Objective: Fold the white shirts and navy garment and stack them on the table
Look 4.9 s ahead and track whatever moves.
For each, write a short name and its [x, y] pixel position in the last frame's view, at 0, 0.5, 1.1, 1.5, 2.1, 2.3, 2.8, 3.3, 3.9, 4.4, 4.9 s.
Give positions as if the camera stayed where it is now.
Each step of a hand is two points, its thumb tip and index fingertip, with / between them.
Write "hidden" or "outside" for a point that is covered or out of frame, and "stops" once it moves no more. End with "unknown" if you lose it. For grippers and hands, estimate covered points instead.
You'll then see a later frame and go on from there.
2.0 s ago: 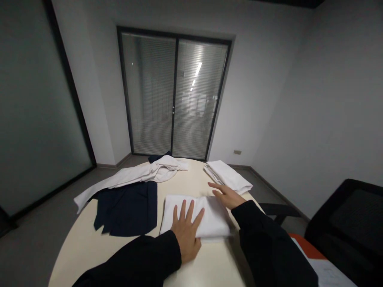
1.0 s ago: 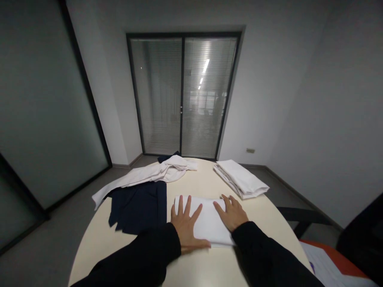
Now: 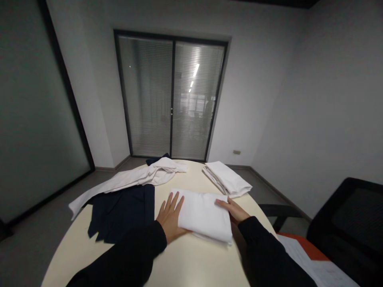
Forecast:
folded white shirt: [202, 214] [203, 199] [230, 166] [230, 169] [230, 174] stops
loose white shirt: [133, 177] [133, 177] [133, 177] [133, 177] [133, 177] [133, 177] [133, 177] [137, 176] [155, 163] [181, 207] [182, 223]
left hand: [190, 232]/[183, 198] [182, 216]/[176, 196] [182, 216]/[176, 198] [182, 216]/[177, 199] [176, 213]/[171, 197] [164, 209]/[158, 201] [157, 188]/[156, 179] [145, 169]/[145, 167] [145, 134]/[146, 129] [183, 203]/[187, 193] [187, 207]/[189, 195]

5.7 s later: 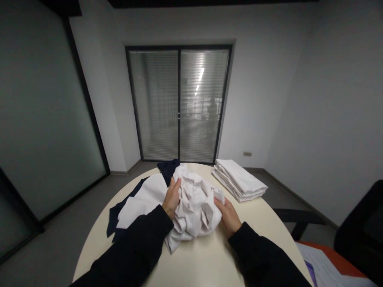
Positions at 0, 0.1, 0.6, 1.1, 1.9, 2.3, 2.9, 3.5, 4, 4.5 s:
loose white shirt: [190, 207] [192, 205] [197, 220] [195, 218] [189, 202] [190, 202] [190, 202] [189, 205] [193, 203] [191, 209]
right hand: [214, 199]/[208, 192] [222, 194]/[216, 190] [227, 198]/[222, 191] unknown

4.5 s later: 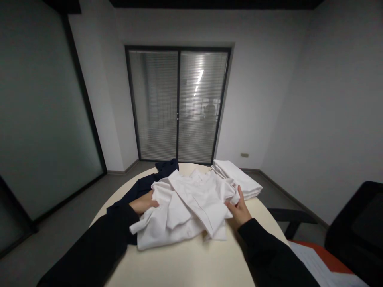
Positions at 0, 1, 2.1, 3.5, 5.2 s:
loose white shirt: [189, 207] [194, 211] [201, 229] [194, 221] [188, 207]
left hand: [161, 204]/[162, 190] [192, 235]/[199, 215] [177, 206]/[177, 207] [169, 188]/[169, 179] [171, 171]/[176, 166]
right hand: [226, 200]/[239, 186] [219, 204]/[215, 198] unknown

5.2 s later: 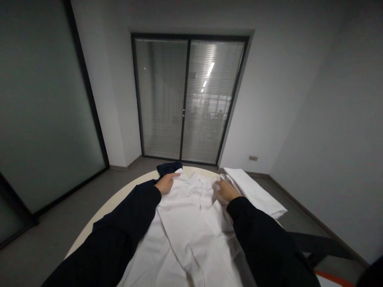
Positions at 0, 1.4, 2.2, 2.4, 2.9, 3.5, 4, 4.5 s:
loose white shirt: [191, 231] [195, 266] [186, 261] [185, 263] [186, 260] [185, 264] [187, 266] [195, 259]
left hand: [172, 182]/[179, 175] [152, 263]/[155, 252] [152, 222]/[148, 217] [148, 233]/[146, 222] [155, 218]/[147, 221] [157, 212]/[151, 217] [162, 209]/[162, 196] [186, 229]/[188, 211]
right hand: [221, 191]/[214, 185] [256, 215]/[253, 215] [197, 262]/[203, 226] outside/[209, 228] outside/[205, 250] outside/[183, 246] outside/[182, 253] [198, 228]/[196, 213]

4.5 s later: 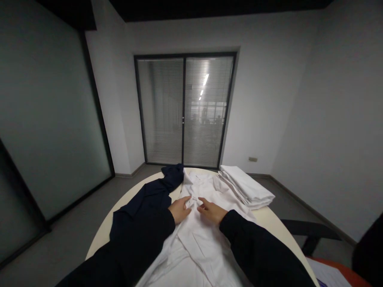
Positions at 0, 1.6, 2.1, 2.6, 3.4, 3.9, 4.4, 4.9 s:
loose white shirt: [197, 231] [200, 213] [205, 218] [210, 235] [214, 238] [209, 236] [208, 231] [206, 230]
left hand: [189, 209]/[190, 197] [195, 222]/[192, 227] [199, 218]/[196, 225] [193, 260]/[199, 261] [211, 269]/[205, 267] outside/[207, 282] outside/[209, 260] [198, 266]/[203, 233]
right hand: [199, 208]/[197, 199] [191, 176]/[193, 174] [195, 193]/[198, 181] [199, 209]/[199, 194] [209, 210]/[204, 205] [210, 210]/[204, 207] [227, 194]/[229, 186] [230, 191]/[227, 186]

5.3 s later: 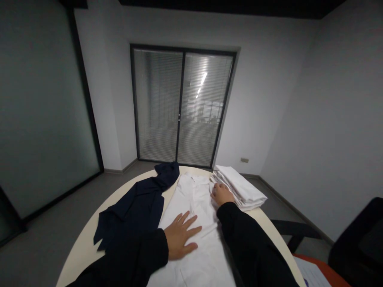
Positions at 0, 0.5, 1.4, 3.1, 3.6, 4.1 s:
loose white shirt: [195, 226] [199, 230] [198, 229] [198, 239] [199, 230] [201, 224]
left hand: [195, 249]/[202, 227] [193, 247]/[201, 225] [194, 241]/[198, 218] [201, 226]/[201, 210] [201, 238]/[200, 228] [208, 221]/[209, 202]
right hand: [214, 193]/[215, 188] [227, 181]/[224, 175] [218, 179]/[216, 178] [210, 197]/[211, 194] unknown

